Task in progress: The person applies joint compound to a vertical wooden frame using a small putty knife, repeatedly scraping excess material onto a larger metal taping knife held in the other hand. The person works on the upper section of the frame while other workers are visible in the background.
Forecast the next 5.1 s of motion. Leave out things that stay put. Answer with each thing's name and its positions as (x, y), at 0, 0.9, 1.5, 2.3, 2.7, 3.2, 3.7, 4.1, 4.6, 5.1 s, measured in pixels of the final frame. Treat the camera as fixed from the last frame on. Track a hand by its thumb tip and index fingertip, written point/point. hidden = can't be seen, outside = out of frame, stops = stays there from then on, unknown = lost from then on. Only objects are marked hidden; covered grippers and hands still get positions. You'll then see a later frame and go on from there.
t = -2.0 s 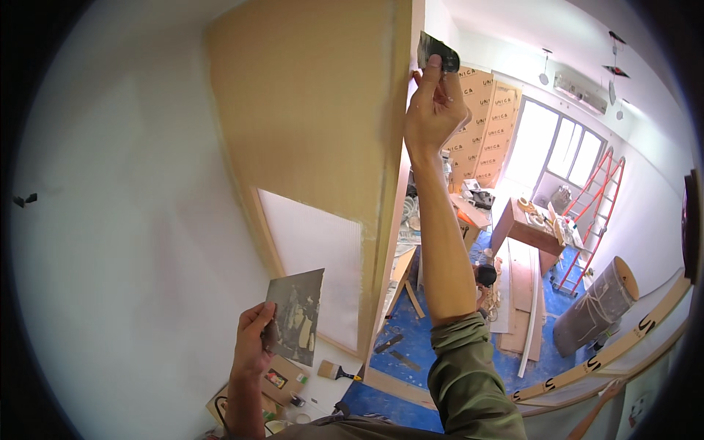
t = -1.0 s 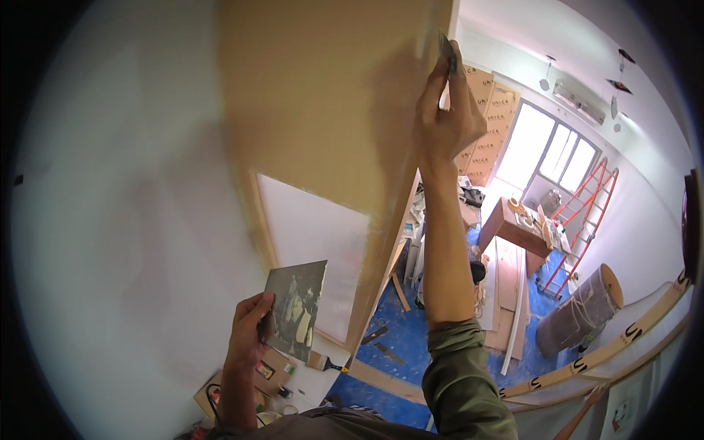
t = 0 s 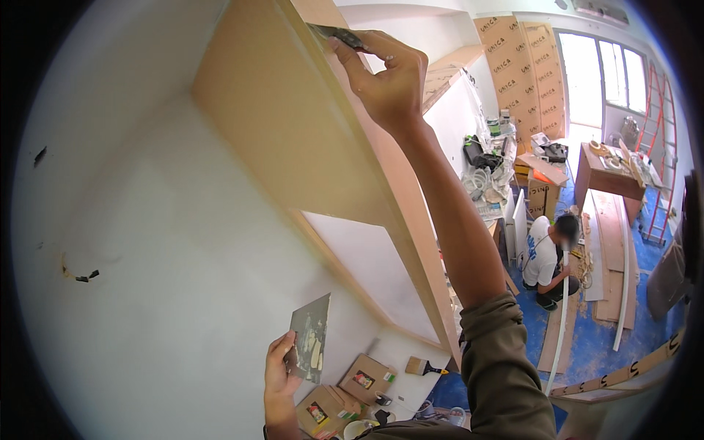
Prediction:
small dark putty knife: (337, 36) (421, 112) (400, 120) (388, 121) (390, 123) (421, 115) (419, 150) (415, 147) (398, 157) (394, 166)
wide metal taping knife: (309, 338) (321, 341) (323, 345) (333, 341) (333, 340) (327, 338) (321, 341) (324, 347) (332, 352) (338, 352)
left hand: (288, 333)/(301, 334) (300, 335)/(313, 335) (300, 339)/(312, 339) (311, 333)/(322, 335) (308, 334)/(321, 334) (307, 330)/(318, 331) (302, 332)/(310, 336) (305, 337)/(315, 343) (310, 343)/(321, 346) (313, 344)/(322, 343)
right hand: (338, 44)/(338, 32) (424, 119)/(419, 108) (397, 129)/(396, 125) (389, 132)/(390, 113) (392, 139)/(388, 117) (419, 123)/(412, 134) (413, 161)/(411, 152) (408, 159)/(409, 153) (394, 170)/(397, 167) (390, 178)/(394, 164)

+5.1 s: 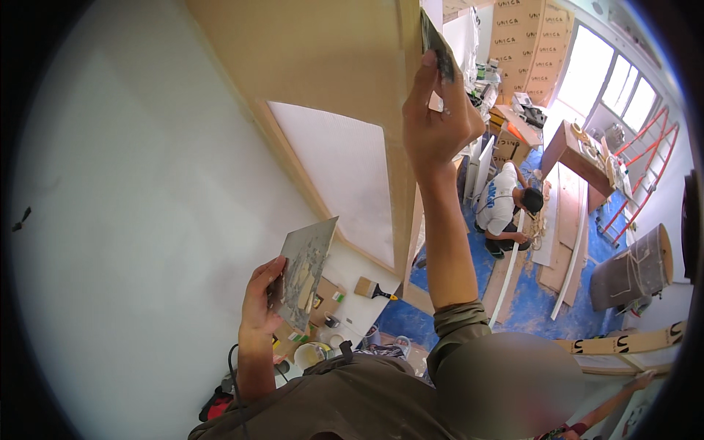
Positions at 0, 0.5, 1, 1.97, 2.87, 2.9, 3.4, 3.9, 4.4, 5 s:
small dark putty knife: (437, 46) (407, 79) (428, 49) (440, 82) (470, 95) (472, 95) (466, 112) (497, 116) (455, 76) (456, 75)
wide metal taping knife: (305, 273) (315, 265) (305, 270) (315, 271) (315, 269) (314, 269) (306, 270) (313, 268) stops
left hand: (275, 262)/(284, 261) (290, 247)/(300, 255) (279, 253)/(291, 259) (284, 259)/(298, 262) (287, 256)/(301, 259) (285, 256)/(299, 259) (282, 255)/(292, 261) (289, 255)/(301, 257) (295, 255)/(308, 260) (291, 260)/(303, 260)
right hand: (428, 59)/(438, 44) (409, 80)/(420, 60) (431, 56)/(433, 57) (429, 93)/(433, 84) (453, 100)/(454, 94) (459, 99)/(456, 94) (451, 125)/(455, 108) (499, 125)/(487, 124) (444, 87)/(436, 102) (445, 86)/(435, 95)

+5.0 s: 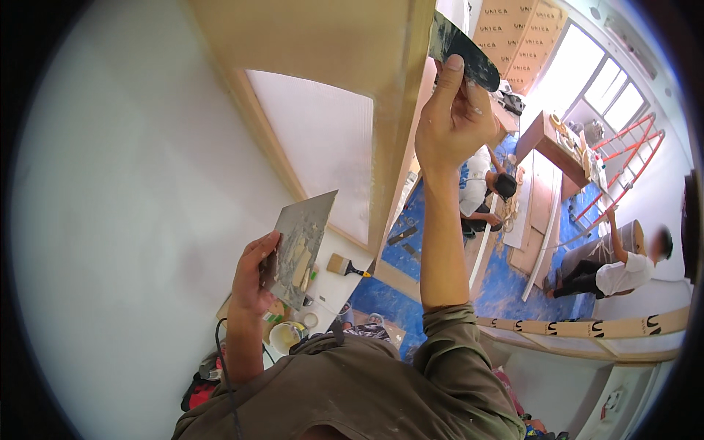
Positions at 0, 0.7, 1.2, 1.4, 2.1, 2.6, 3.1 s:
small dark putty knife: (463, 52) (459, 52) (431, 81) (473, 94) (464, 44) (457, 44) (437, 76)
wide metal taping knife: (299, 247) (303, 247) (291, 249) (281, 249) (291, 244) stops
left hand: (271, 237)/(284, 238) (277, 235)/(292, 236) (263, 239)/(275, 238) (256, 234)/(266, 241) (265, 235)/(277, 235) (263, 228)/(276, 234) (256, 229)/(269, 229)
right hand: (452, 61)/(438, 69) (446, 61)/(452, 52) (435, 87)/(430, 87) (465, 102)/(451, 104) (451, 48)/(450, 47) (448, 46)/(446, 45) (430, 85)/(443, 65)

